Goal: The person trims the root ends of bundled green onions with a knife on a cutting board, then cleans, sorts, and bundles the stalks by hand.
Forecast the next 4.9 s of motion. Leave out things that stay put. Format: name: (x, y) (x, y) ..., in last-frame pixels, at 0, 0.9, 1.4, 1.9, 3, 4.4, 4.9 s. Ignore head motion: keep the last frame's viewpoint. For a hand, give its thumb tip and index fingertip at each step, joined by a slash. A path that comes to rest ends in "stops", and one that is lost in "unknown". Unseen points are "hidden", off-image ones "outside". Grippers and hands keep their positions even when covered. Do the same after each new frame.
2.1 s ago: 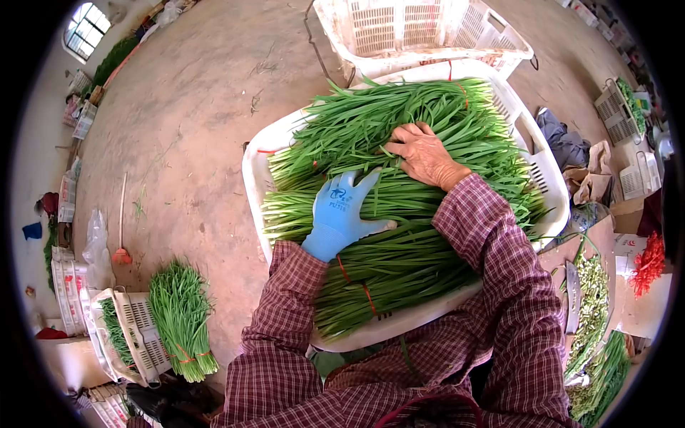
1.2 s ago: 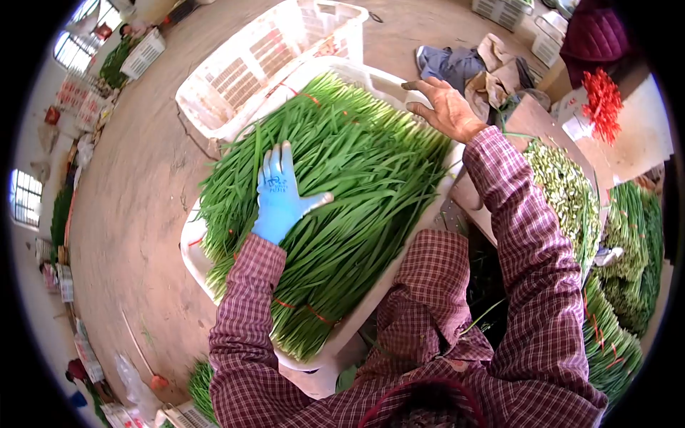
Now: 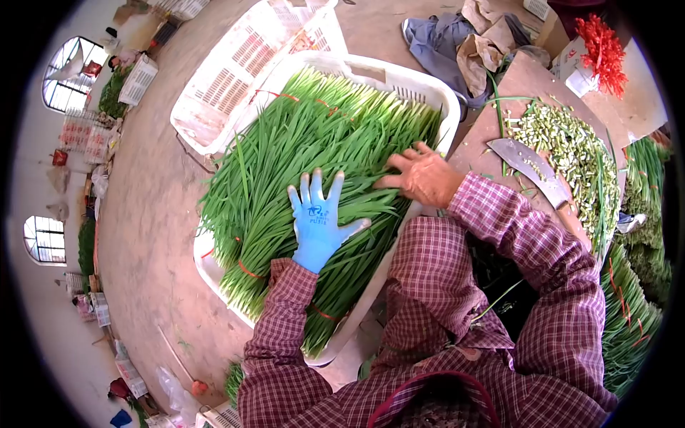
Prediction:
green onion bundle with red tie: hidden (613, 319) (585, 267) (582, 265) hidden (511, 195) (474, 177)
knife with wooden handle: (546, 182) (546, 182) (546, 182) (546, 182) hidden (609, 226) (575, 231)
left hand: (366, 222)/(339, 172) (424, 126)/(417, 113) (537, 217)/(536, 178) (565, 221)/(552, 171) unknown
right hand: (399, 193)/(378, 185) (589, 339)/(601, 329) (591, 255)/(600, 262) (585, 260)/(598, 261) (572, 337)/(596, 309) (589, 290)/(606, 270) (563, 288)/(579, 273)

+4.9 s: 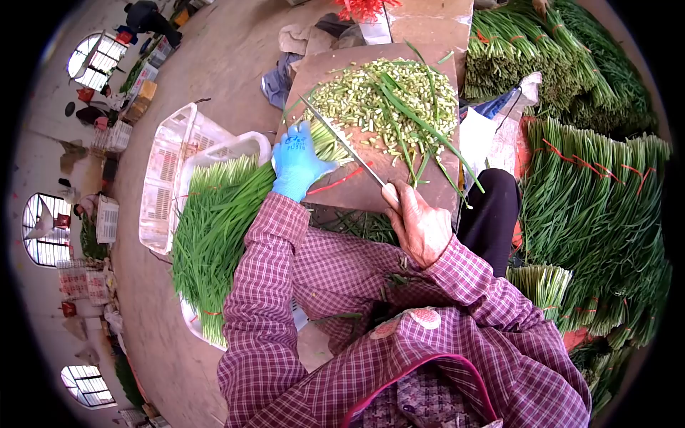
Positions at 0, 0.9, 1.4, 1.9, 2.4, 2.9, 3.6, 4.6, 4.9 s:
green onion bundle with red tie: (262, 184) (262, 183) (265, 184) (266, 182) (266, 182) (265, 182) (268, 170) (256, 202) (258, 200)
knife with wooden handle: (359, 158) (353, 156) (351, 149) (354, 151) (354, 156) (363, 149) (340, 135) (357, 128) (357, 128)
left hand: (333, 166)/(304, 122) (336, 164)/(308, 127) (336, 163)/(311, 131) (338, 164)/(314, 133) (339, 163)/(314, 133) (338, 163)/(311, 128) (334, 167)/(307, 129) (301, 227)/(303, 209) (279, 222)/(301, 202)
right hand: (388, 211)/(395, 186) (382, 209)/(390, 184) (380, 194)/(393, 179) (376, 188)/(390, 173) (374, 188)/(384, 173) (388, 174)/(395, 164) (362, 156)/(372, 144) (319, 181)/(287, 138) (306, 192)/(251, 170)

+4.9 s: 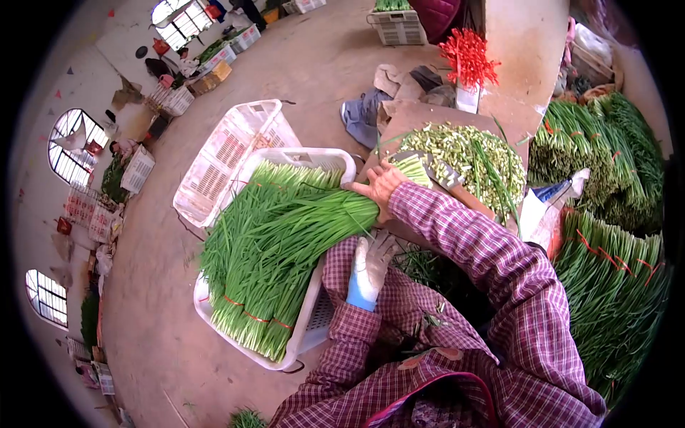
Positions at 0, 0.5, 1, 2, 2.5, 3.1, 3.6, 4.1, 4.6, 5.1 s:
green onion bundle with red tie: (340, 212) (283, 210) (277, 227) (383, 169) (324, 219) (286, 217) (297, 224) (293, 224) (284, 224) (295, 231)
left hand: (357, 238)/(376, 228) (263, 222)/(279, 195) (242, 242)/(260, 211) (285, 248)/(326, 223) (280, 223)/(322, 191) (254, 228)/(279, 195) (254, 226)/(283, 194) (247, 229)/(270, 198) (234, 226)/(255, 194) (240, 225)/(259, 192)
right hand: (386, 221)/(344, 183) (387, 262)/(354, 245) (411, 273)/(385, 267) (424, 191)/(401, 182) (407, 279)/(383, 285) (399, 282)/(400, 273) (392, 261)/(407, 245) (424, 249)/(436, 238) (403, 282)/(420, 274) (365, 301)/(366, 291)

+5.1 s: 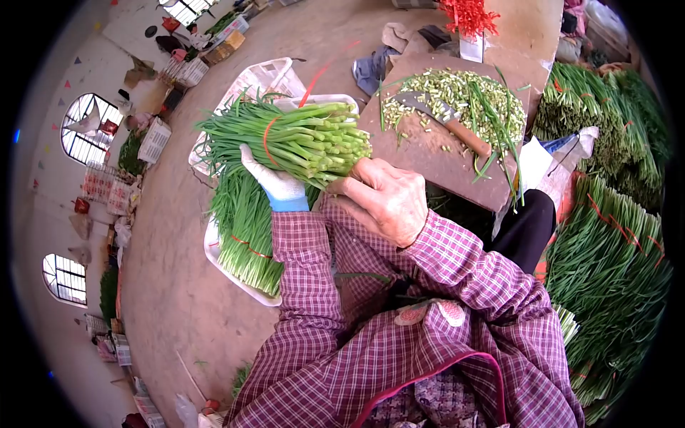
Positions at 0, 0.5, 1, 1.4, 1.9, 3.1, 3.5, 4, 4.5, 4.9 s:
green onion bundle with red tie: (284, 141) (247, 144) (307, 158) (337, 200) (354, 210) (358, 207) (357, 209) (350, 220) stops
left hand: (239, 144)/(258, 120) (249, 168)/(260, 151) (291, 229)/(287, 207) (317, 258)/(313, 241) (336, 262)/(328, 240) (334, 265)/(331, 248) (334, 265)/(331, 248) (321, 269)/(324, 248) (318, 274)/(322, 250) (315, 277)/(319, 252)
right hand: (343, 204)/(342, 188) (367, 214)/(371, 197) (331, 180)/(330, 164) (410, 225)/(417, 212) (365, 182)/(367, 167) (411, 170)/(417, 170) (437, 145)/(434, 148) (382, 240)/(393, 224) (381, 198)/(386, 191) (378, 187)/(387, 176)

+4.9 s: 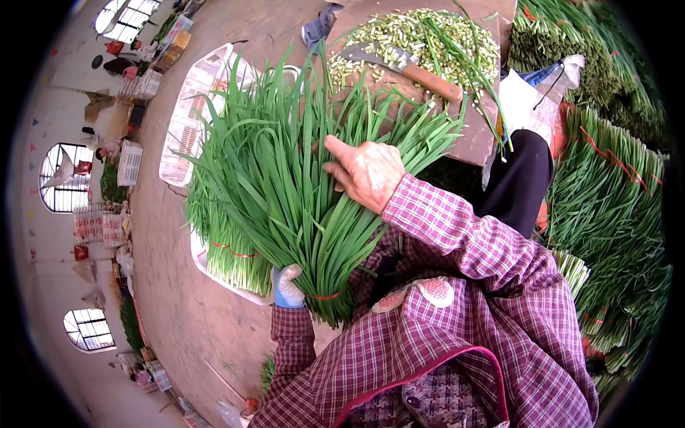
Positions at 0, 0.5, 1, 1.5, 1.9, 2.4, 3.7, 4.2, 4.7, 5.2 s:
green onion bundle with red tie: (312, 203) (311, 202) (305, 205) (306, 199) (309, 199) (309, 198) (289, 200) (331, 121) (280, 141) (253, 161)
left hand: (296, 271)/(296, 242) (293, 273)/(297, 244) (293, 275)/(293, 245) (286, 277)/(293, 244) (283, 280)/(291, 248) (278, 284)/(287, 251) (261, 250)/(263, 231) (275, 243)/(273, 192) (247, 167)/(264, 151) (236, 212)/(236, 195)
right hand: (329, 167)/(337, 152) (333, 151)/(336, 150) (322, 143)/(319, 133) (317, 155)/(321, 148) (370, 120)/(365, 128) (391, 129)/(384, 119) (375, 189)/(371, 146) (351, 178)/(339, 158) (320, 207)/(310, 172) (292, 174)/(293, 153)

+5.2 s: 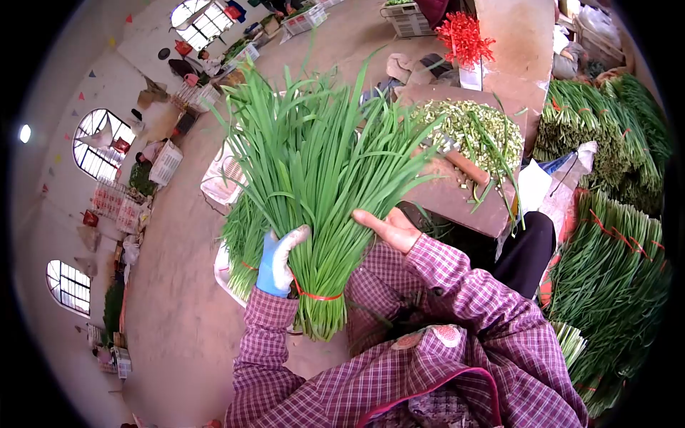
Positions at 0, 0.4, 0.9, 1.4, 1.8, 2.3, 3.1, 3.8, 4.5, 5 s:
green onion bundle with red tie: (321, 198) (335, 221) (344, 222) (353, 226) (360, 227) (373, 222) (387, 226) stops
left hand: (295, 234)/(297, 221) (314, 252)/(316, 240) (323, 260)/(325, 248) (338, 265)/(338, 251) (348, 266)/(343, 247) (362, 269)/(355, 248) (375, 272)/(364, 253) (376, 276)/(367, 259) (374, 278)/(365, 256) (370, 276)/(363, 256)
right hand: (354, 216)/(352, 201) (356, 195)/(355, 191) (369, 159)/(366, 165) (358, 182)/(362, 169) (364, 182)/(366, 173) (392, 138)/(408, 117) (447, 82)/(456, 83) (446, 71)/(453, 62) (433, 67)/(426, 75) (447, 48)/(446, 53)

